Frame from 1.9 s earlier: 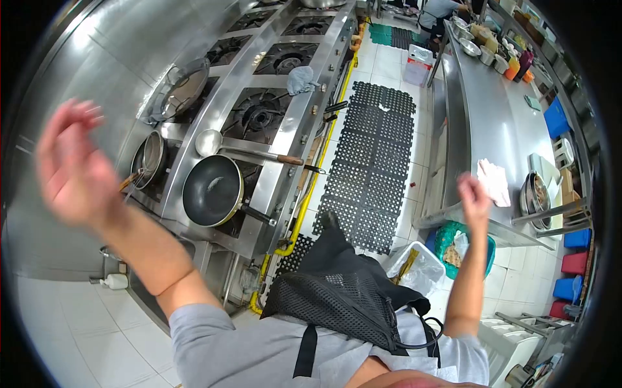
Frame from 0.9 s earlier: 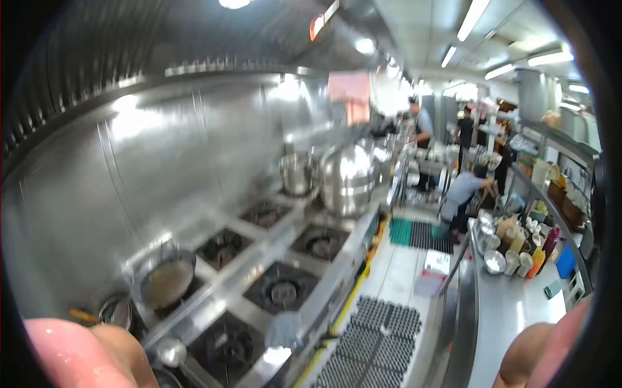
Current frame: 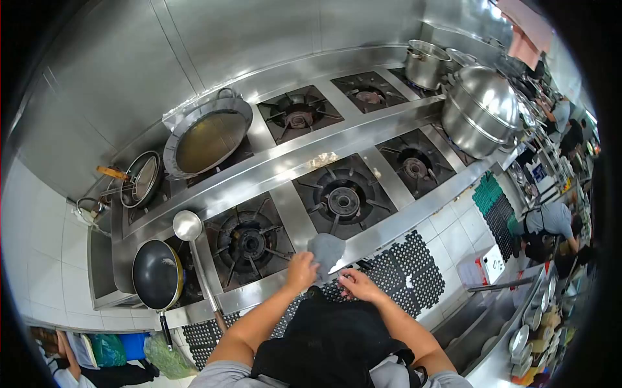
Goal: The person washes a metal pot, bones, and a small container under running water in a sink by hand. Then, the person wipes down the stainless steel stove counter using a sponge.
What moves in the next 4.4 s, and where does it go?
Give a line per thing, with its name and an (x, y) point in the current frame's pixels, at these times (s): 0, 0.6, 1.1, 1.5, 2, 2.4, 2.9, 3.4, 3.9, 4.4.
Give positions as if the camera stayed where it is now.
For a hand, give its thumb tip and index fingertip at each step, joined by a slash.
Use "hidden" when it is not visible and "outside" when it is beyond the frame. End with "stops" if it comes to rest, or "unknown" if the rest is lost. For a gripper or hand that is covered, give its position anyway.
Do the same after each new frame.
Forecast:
gray cleaning cloth: (326, 252) (379, 172) (364, 147) (310, 167) (315, 150) (340, 151) (247, 199) (290, 165) (279, 197) (281, 181)
left hand: (319, 265)/(315, 254) (287, 323)/(288, 326) unknown
right hand: (344, 276)/(341, 269) (385, 179)/(383, 170) (348, 148)/(351, 145) (296, 168)/(297, 167) (322, 144)/(318, 138) (341, 153)/(344, 144) (248, 190)/(237, 193) (283, 158)/(277, 160) (281, 194)/(272, 189) (275, 158)/(256, 163)

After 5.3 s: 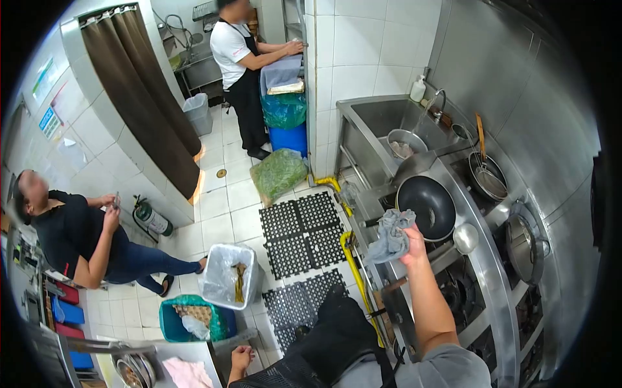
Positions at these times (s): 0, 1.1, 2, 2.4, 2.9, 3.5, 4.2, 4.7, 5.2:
gray cleaning cloth: (391, 237) (390, 154) (396, 162) (396, 162) (396, 162) (396, 162) (396, 162) (396, 162) hidden
green scouring pad: hidden hidden (460, 127) (459, 128) (413, 150) (375, 137) (348, 345) (454, 364) (462, 345)
left hand: (250, 344)/(251, 346) (237, 177)/(236, 180) (283, 155)/(280, 158) (290, 150)/(287, 154) (288, 153)/(286, 156) (279, 151)/(279, 153) (317, 214)/(314, 214) (319, 244)/(316, 243) (336, 277)/(335, 280)
right hand: (400, 224)/(396, 211) (395, 153)/(398, 149) (457, 129)/(458, 130) (459, 128)/(462, 132) (425, 147)/(421, 151) (386, 139)/(385, 138) (348, 364)/(357, 357) (441, 382)/(445, 376) (450, 343)/(463, 342)

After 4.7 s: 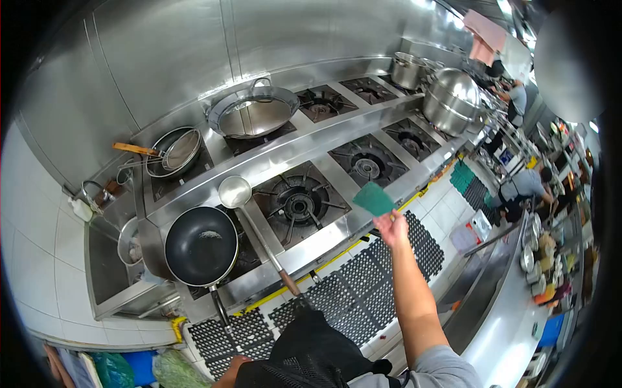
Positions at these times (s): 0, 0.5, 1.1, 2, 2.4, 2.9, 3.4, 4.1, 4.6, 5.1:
green scouring pad: (374, 199) (350, 188) (340, 176) (349, 140) (358, 137) (381, 134) (377, 127) (381, 128) (406, 175) (445, 152)
left hand: (253, 354)/(252, 357) (284, 333)/(288, 334) (361, 328)/(364, 328) (409, 293)/(411, 295) (404, 302)/(406, 303) (402, 308)/(403, 309) (388, 290)/(391, 290) (388, 298)/(391, 299) (376, 301)/(378, 303) (390, 285)/(392, 285)
right hand: (394, 208)/(387, 206) (349, 203)/(347, 186) (343, 189)/(336, 174) (353, 138)/(346, 140) (359, 135)/(352, 138) (385, 138)/(378, 134) (380, 133)/(374, 128) (383, 135)/(377, 128) (412, 189)/(405, 177) (444, 161)/(443, 149)

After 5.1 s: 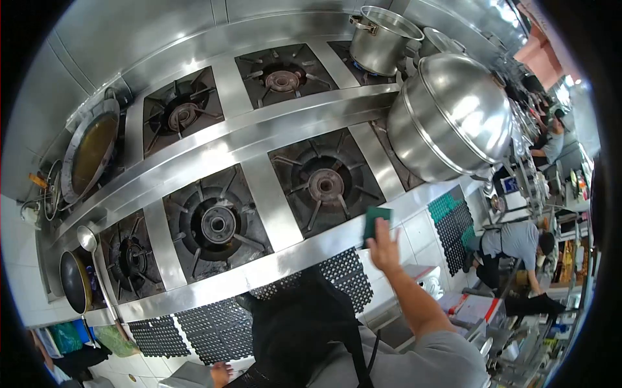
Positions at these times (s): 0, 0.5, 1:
green scouring pad: (377, 225) (356, 133) (217, 171)
left hand: (222, 357)/(225, 357) (250, 374)/(253, 374) outside
right hand: (365, 241)/(374, 220) (355, 136)/(355, 123) (213, 168)/(214, 166)

